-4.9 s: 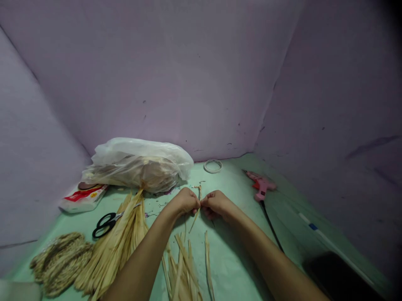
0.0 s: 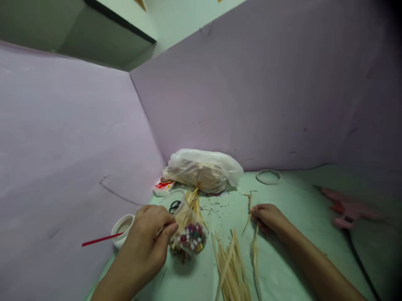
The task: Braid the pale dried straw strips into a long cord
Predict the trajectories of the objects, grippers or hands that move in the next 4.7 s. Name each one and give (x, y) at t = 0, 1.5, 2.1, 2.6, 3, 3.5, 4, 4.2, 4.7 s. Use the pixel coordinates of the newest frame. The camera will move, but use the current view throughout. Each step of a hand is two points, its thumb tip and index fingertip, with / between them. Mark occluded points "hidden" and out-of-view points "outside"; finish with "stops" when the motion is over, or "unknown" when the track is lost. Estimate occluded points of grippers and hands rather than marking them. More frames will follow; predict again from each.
thin braided straw cord: (249, 208) (247, 216) (249, 204) (249, 204) (248, 202) (249, 204) (248, 199) (248, 200) (248, 203)
clear plastic cup of beads: (188, 232) (240, 195) (270, 168) stops
left hand: (172, 224)/(173, 234) (238, 202)/(244, 204) (275, 164)/(275, 160) (244, 206)/(245, 204) (249, 212)/(251, 213) (250, 214)/(248, 212) (251, 211)/(247, 210) (250, 212)/(248, 210) (254, 214)/(250, 213)
right hand: (249, 212)/(253, 217) (251, 213)/(250, 214) (251, 212)/(248, 213) (250, 210)/(251, 213) (250, 211)/(252, 214) (254, 217)/(255, 217) (263, 219)/(255, 218) (263, 224)/(255, 223) (269, 206)/(264, 202)

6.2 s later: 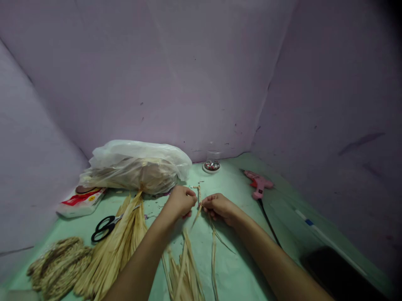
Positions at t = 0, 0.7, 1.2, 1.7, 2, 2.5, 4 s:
pale dried straw strip: hidden hidden (196, 271) (196, 271) (195, 273) (197, 258) (195, 249)
left hand: (199, 203)/(200, 203) (200, 207)/(200, 211) (187, 200)/(187, 204) (185, 229)/(177, 241) (190, 228)/(189, 232) (192, 210)/(190, 212) (199, 209)/(200, 208)

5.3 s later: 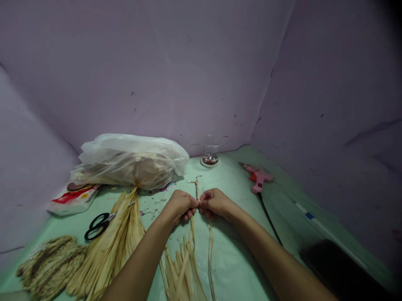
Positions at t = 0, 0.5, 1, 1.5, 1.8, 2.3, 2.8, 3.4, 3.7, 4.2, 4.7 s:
left hand: (198, 204)/(197, 206) (199, 205)/(198, 205) (199, 205)/(198, 206) (198, 206)/(198, 207) (198, 206)/(196, 206) (196, 205)/(197, 206) (193, 208)/(199, 201) (202, 211)/(200, 197) (203, 212)/(204, 199) (194, 199)/(192, 189) (200, 207)/(202, 199)
right hand: (200, 206)/(200, 205) (204, 207)/(203, 207) (208, 210)/(202, 209) (213, 223)/(207, 223) (224, 194)/(224, 196) (200, 204)/(200, 204) (199, 205)/(199, 205) (201, 206)/(200, 207) stops

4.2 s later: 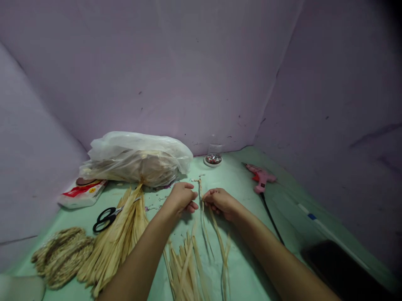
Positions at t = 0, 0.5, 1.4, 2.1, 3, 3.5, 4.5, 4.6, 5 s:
pale dried straw strip: hidden hidden hidden hidden (169, 278) (169, 278) (169, 278) (169, 287) (167, 296)
left hand: (198, 196)/(196, 187) (203, 204)/(205, 197) (201, 204)/(203, 203) (201, 202)/(201, 205) (201, 202)/(201, 204) (198, 205)/(199, 207) (165, 233)/(161, 233) (162, 241)/(155, 242) (155, 240)/(157, 240)
right hand: (206, 202)/(206, 202) (206, 202)/(205, 202) (208, 200)/(204, 201) (200, 210)/(201, 210) (203, 201)/(204, 204) (203, 200)/(206, 203) (200, 199)/(203, 205) stops

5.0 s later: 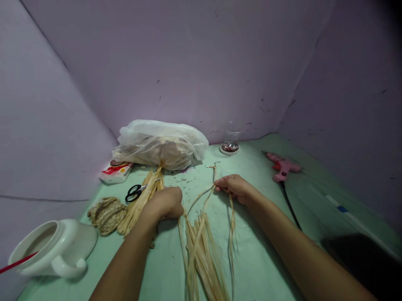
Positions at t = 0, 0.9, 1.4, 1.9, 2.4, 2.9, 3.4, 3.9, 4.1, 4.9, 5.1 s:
pale dried straw strip: (184, 255) (202, 219) (204, 210) (204, 208) hidden hidden hidden hidden hidden hidden hidden
left hand: (173, 212)/(175, 212) (211, 186)/(212, 185) (213, 187)/(212, 186) (211, 188)/(209, 190) (218, 192)/(219, 196) (220, 181)/(221, 183) (215, 188)/(216, 190) (217, 186)/(219, 190) (217, 186)/(218, 189) (217, 187)/(214, 187) (217, 187)/(213, 186)
right hand: (214, 183)/(217, 189) (217, 185)/(216, 187) (216, 184)/(217, 188) (218, 186)/(216, 188) (220, 187)/(217, 186) (219, 184)/(219, 185) (216, 184)/(219, 188) (216, 185)/(216, 188) (218, 187)/(217, 188) (221, 191)/(222, 191) (218, 196)/(216, 197)

